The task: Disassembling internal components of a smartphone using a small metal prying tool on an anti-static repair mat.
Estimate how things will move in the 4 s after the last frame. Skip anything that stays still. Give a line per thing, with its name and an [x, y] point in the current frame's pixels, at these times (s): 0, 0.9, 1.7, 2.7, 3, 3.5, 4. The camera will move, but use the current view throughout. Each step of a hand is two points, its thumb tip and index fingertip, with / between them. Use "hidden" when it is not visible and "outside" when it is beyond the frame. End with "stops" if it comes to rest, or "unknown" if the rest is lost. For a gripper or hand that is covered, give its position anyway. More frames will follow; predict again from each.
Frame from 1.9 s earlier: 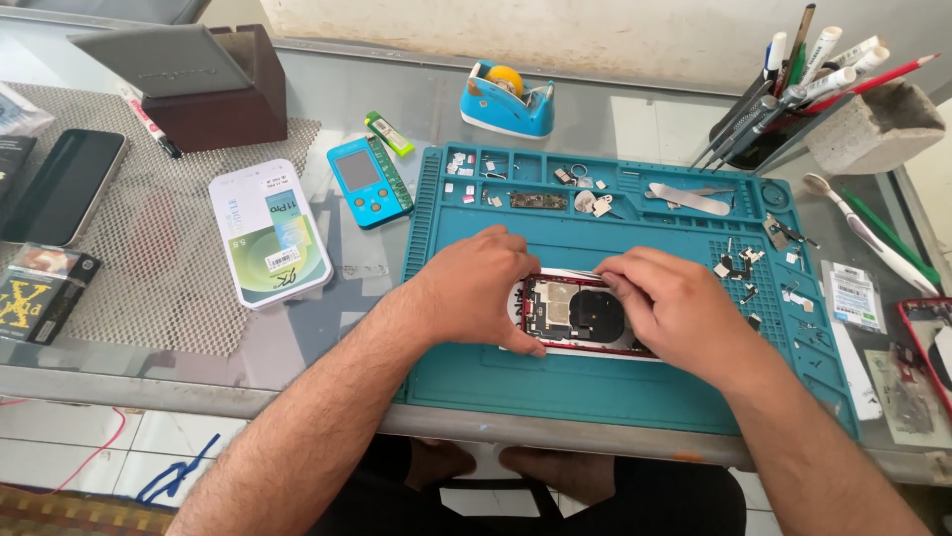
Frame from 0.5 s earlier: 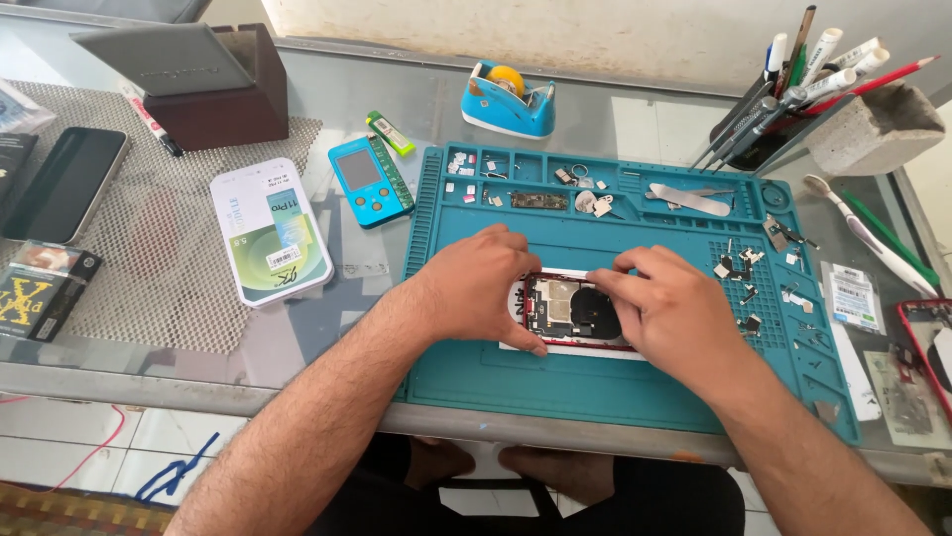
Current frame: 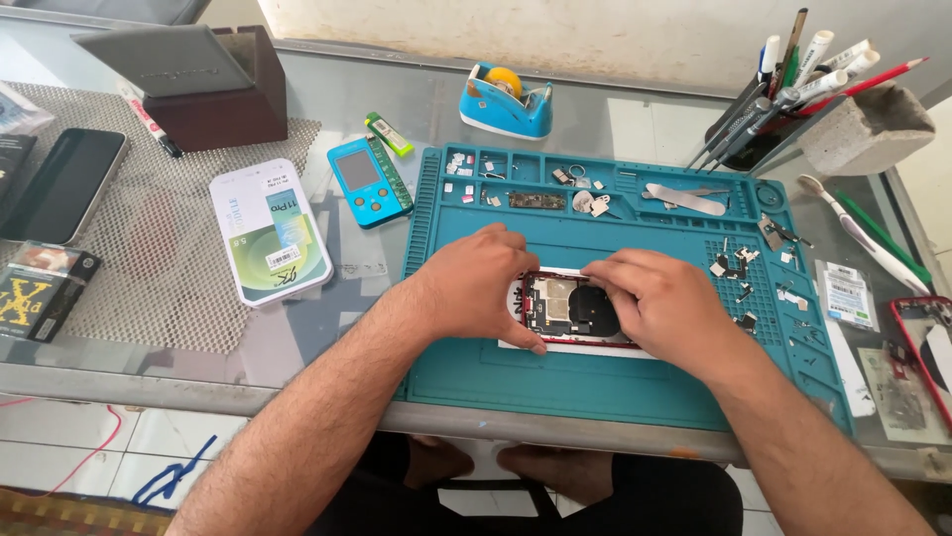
left hand: [537, 349]/[535, 267] [562, 275]/[569, 269] [488, 267]/[505, 249] [540, 352]/[536, 271] stops

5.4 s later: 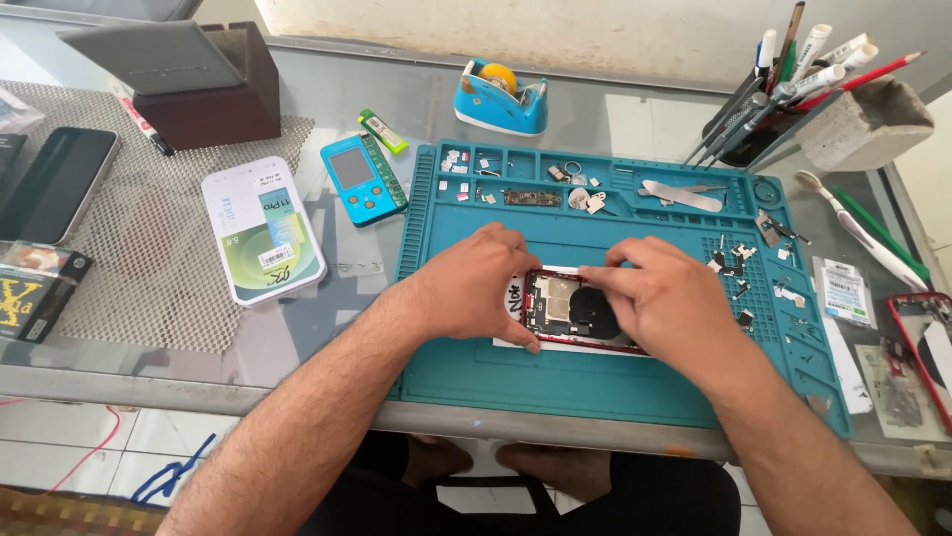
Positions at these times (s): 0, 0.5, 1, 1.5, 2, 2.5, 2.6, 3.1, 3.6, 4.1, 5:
thin metal prying tool: [580, 277] [584, 277] [575, 275] [580, 276] [586, 270] [596, 262] [596, 262] [587, 264] [598, 252] [594, 254] [587, 267]
left hand: [534, 353]/[530, 269] [533, 352]/[529, 270] [536, 355]/[530, 271] [536, 357]/[531, 269] [553, 284]/[554, 253] [532, 248]/[539, 245] [524, 234]/[533, 229] [551, 256]/[565, 249] [511, 241]/[510, 240] [498, 249]/[506, 235] [560, 258]/[571, 260]
right hand: [606, 277]/[590, 286] [607, 273]/[594, 281] [597, 276]/[581, 280] [592, 275]/[578, 279] [591, 270]/[578, 267] [594, 265]/[588, 256] [593, 265]/[588, 255] [585, 267]/[575, 260] [601, 256]/[591, 246] [598, 257]/[592, 250] [592, 267]/[587, 263]

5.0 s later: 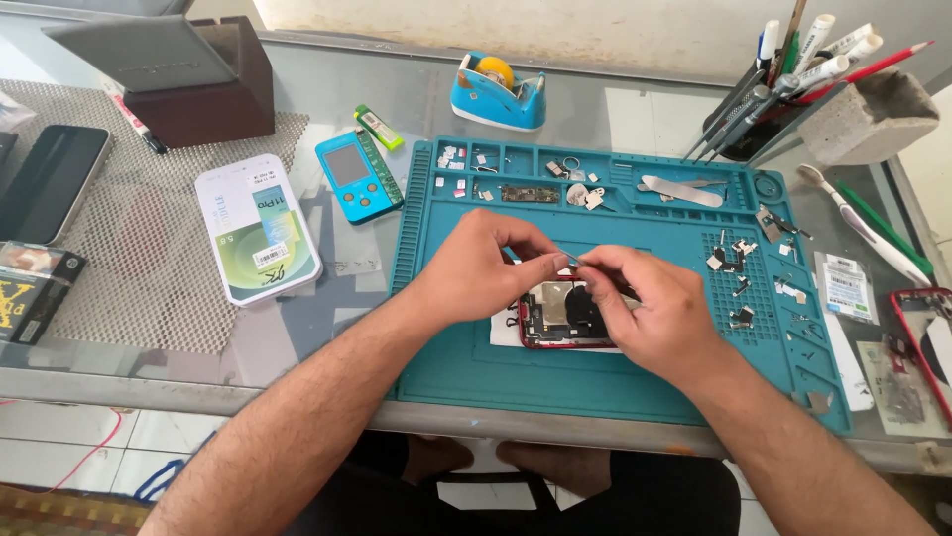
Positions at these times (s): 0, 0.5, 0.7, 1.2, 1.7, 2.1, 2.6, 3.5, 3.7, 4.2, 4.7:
thin metal prying tool: [583, 265] [577, 262] [586, 261] [583, 264] [580, 276] [579, 277] [576, 278] [587, 262] [592, 260] [616, 249] [582, 265]
left hand: [556, 256]/[567, 258] [517, 233]/[536, 241] [508, 220]/[526, 224] [539, 244]/[552, 243] [535, 339]/[532, 247] [529, 359]/[516, 276] [529, 357]/[520, 274] [523, 348]/[531, 267] [516, 342]/[536, 263] [531, 345]/[534, 263] [556, 258]/[564, 252]
right hand: [588, 265]/[583, 261] [583, 268]/[580, 262] [593, 264]/[587, 260] [584, 268]/[583, 263] [590, 275]/[583, 271] [590, 276]/[585, 275] [588, 274]/[580, 276] [599, 263]/[587, 262] [604, 258]/[593, 258] [624, 256]/[615, 247] [592, 268]/[583, 264]

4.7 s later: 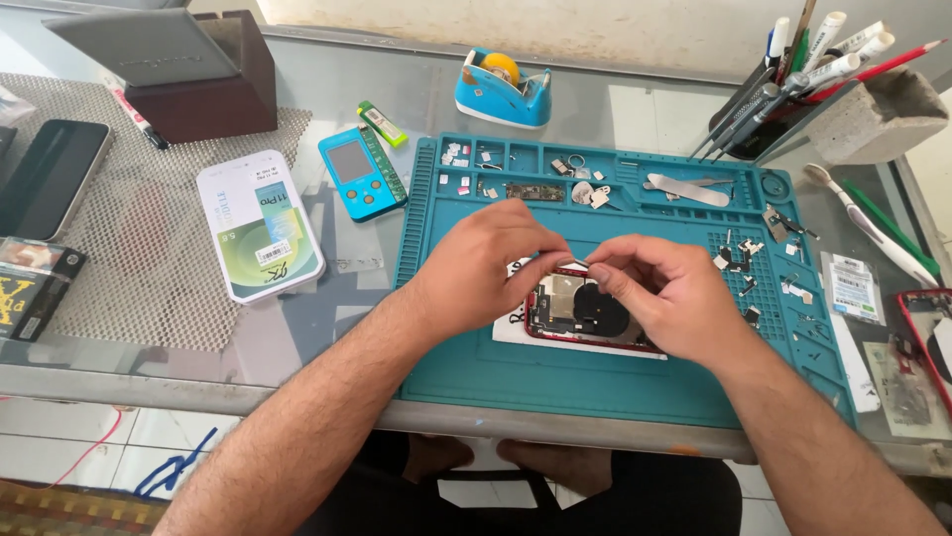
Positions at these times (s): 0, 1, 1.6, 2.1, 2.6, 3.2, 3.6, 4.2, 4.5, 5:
thin metal prying tool: [589, 265] [593, 267] [585, 274] [575, 274] [570, 272] [566, 266] [564, 267] [580, 254] [578, 252] [588, 240]
left hand: [563, 258]/[571, 251] [482, 235]/[487, 240] [534, 350]/[533, 262] [534, 349]/[531, 267] [533, 349]/[529, 267] [533, 349]/[531, 265] [533, 347]/[532, 264] [548, 335]/[541, 242] [544, 249]/[546, 246] [496, 229]/[505, 224]
right hand: [598, 268]/[590, 264] [592, 269]/[587, 257] [593, 275]/[590, 270] [590, 272]/[580, 272] [589, 272]/[577, 274] [574, 265]/[564, 268] [569, 267]/[565, 266] [576, 258]/[567, 247] [575, 255]/[566, 244] [586, 243]/[580, 236]

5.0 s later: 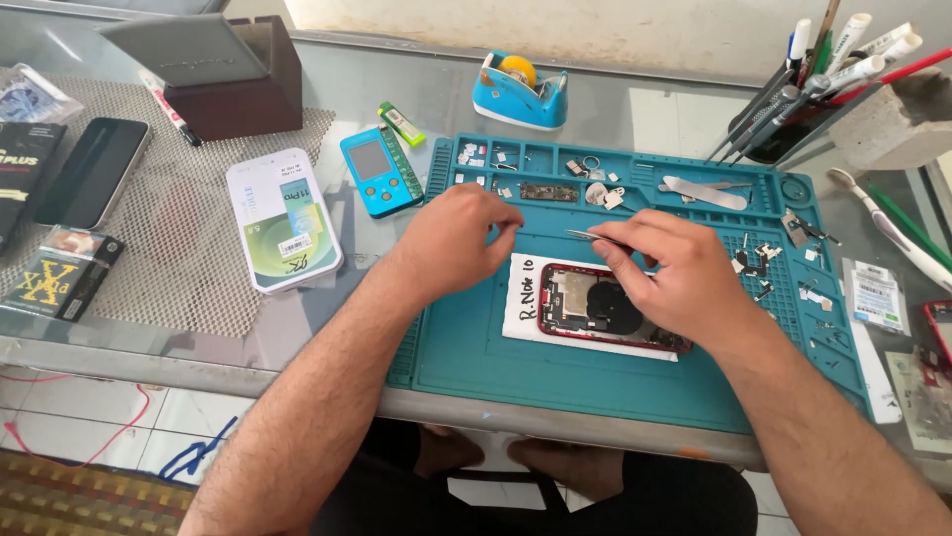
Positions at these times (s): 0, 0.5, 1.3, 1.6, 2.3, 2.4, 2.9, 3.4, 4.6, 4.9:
thin metal prying tool: [601, 238] [603, 240] [597, 250] [598, 251] [595, 253] [595, 257] [584, 266] [571, 265] stops
left hand: [510, 226]/[519, 222] [509, 225]/[518, 221] [497, 229]/[502, 230] [486, 228]/[494, 229] [490, 268]/[485, 252] [502, 295]/[516, 246] [544, 344]/[544, 263] stops
right hand: [599, 241]/[592, 235] [600, 246]/[594, 236] [597, 253]/[591, 244] [594, 256]/[588, 245] [595, 255]/[586, 249] [597, 262]/[591, 257] [602, 270]/[592, 268] [595, 263]/[576, 270] stops

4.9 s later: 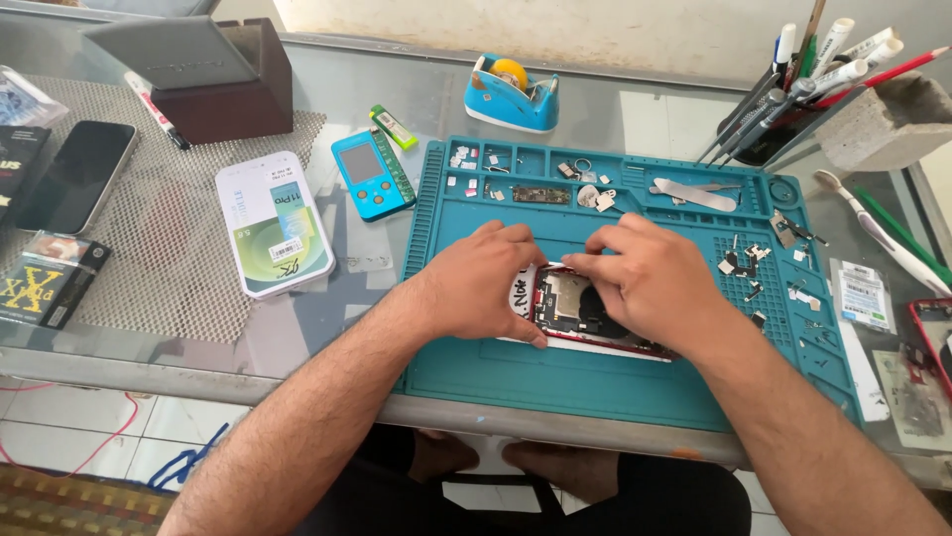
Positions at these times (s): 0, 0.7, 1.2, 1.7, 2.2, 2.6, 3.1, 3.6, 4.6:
thin metal prying tool: [565, 266] [573, 266] [566, 266] [569, 264] [567, 266] [563, 265] [571, 262] [576, 248] [588, 243]
left hand: [538, 345]/[535, 269] [540, 346]/[535, 270] [540, 346]/[536, 269] [541, 346]/[538, 267] [540, 344]/[536, 270] [539, 343]/[537, 268] [543, 348]/[541, 253] [543, 251]/[547, 246] [501, 230]/[486, 232]
right hand: [588, 263]/[577, 273] [595, 263]/[583, 269] [590, 265]/[576, 271] [588, 263]/[581, 265] [590, 268]/[576, 267] [590, 265]/[572, 265] [583, 261]/[571, 261] [585, 251]/[574, 246] [594, 244]/[583, 237]

